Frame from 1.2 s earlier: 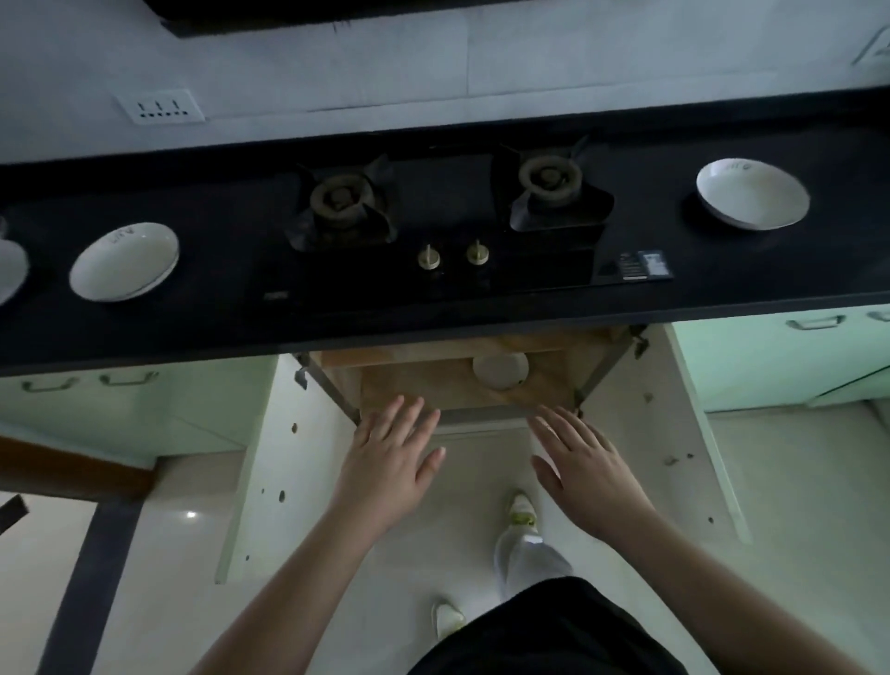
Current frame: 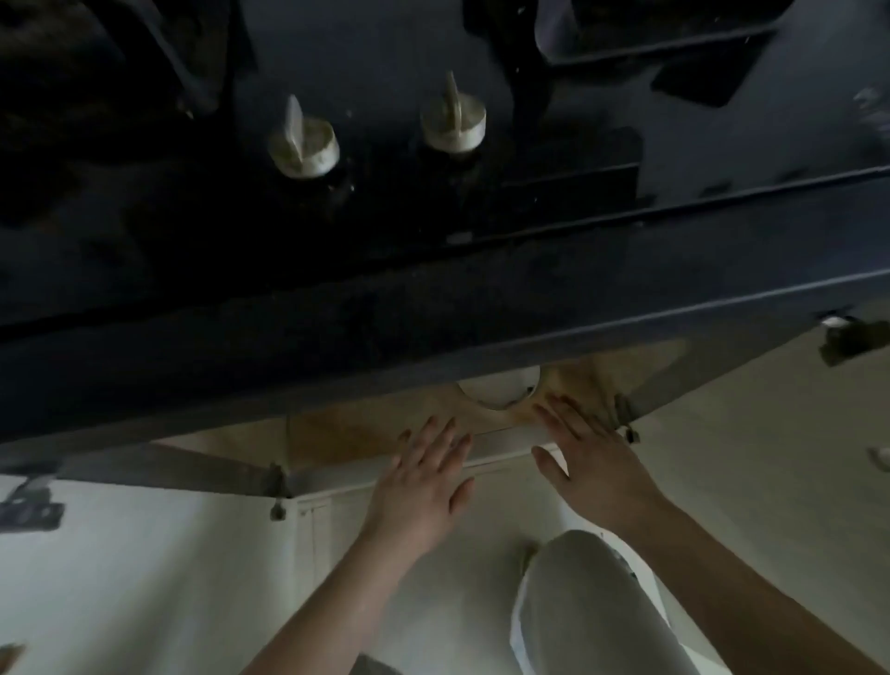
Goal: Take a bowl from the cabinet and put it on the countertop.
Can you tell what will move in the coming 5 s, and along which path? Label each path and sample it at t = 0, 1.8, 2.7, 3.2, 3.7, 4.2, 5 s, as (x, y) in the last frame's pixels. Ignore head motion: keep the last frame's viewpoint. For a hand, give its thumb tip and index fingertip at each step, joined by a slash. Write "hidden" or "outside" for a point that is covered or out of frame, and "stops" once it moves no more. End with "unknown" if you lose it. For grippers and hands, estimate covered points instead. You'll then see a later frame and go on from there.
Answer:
white bowl with cartoon cats: (499, 383) (499, 383) (493, 393) (490, 396) (472, 408) (467, 491) hidden
left hand: (473, 476)/(469, 435) (415, 380)/(424, 378) (437, 364)/(461, 378) (429, 363)/(455, 374) (411, 375)/(437, 388) (394, 473)/(427, 481) outside
right hand: (537, 448)/(537, 410) (559, 356)/(553, 356) (547, 359)/(531, 368) (536, 359)/(522, 366) (514, 363)/(502, 376) (528, 438)/(515, 454) outside

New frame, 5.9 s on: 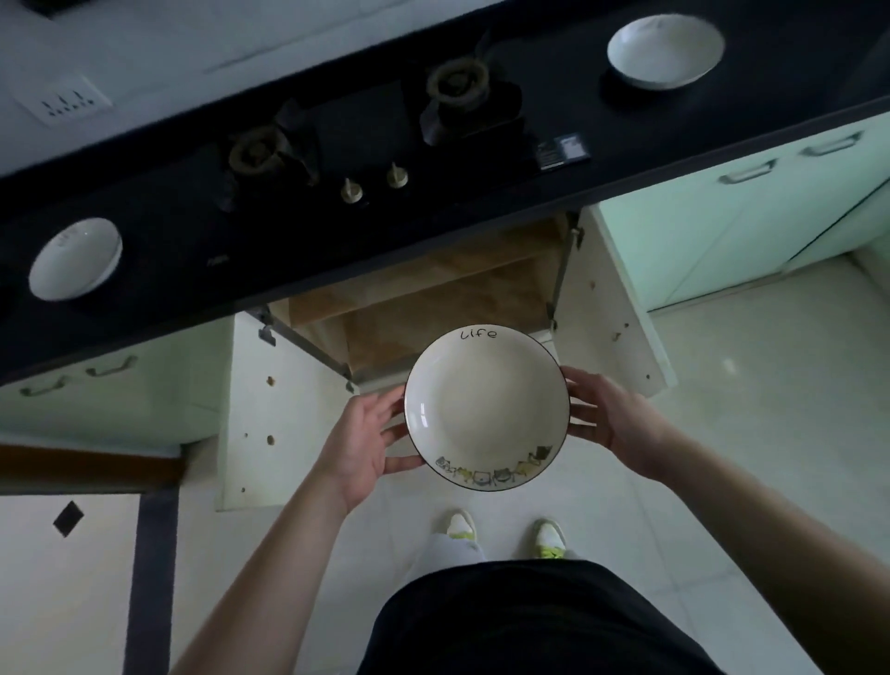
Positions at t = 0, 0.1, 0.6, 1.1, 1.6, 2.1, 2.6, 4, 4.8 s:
white bowl with cartoon cats: (487, 408) (503, 412) (597, 465) (851, 544) outside outside outside outside (828, 3)
left hand: (377, 395)/(417, 383) (388, 393)/(427, 383) (481, 401)/(520, 402) (711, 431)/(757, 447) outside outside outside outside outside/(756, 15)
right hand: (578, 375)/(552, 372) (600, 382)/(572, 377) (735, 477)/(692, 458) outside outside outside outside outside outside

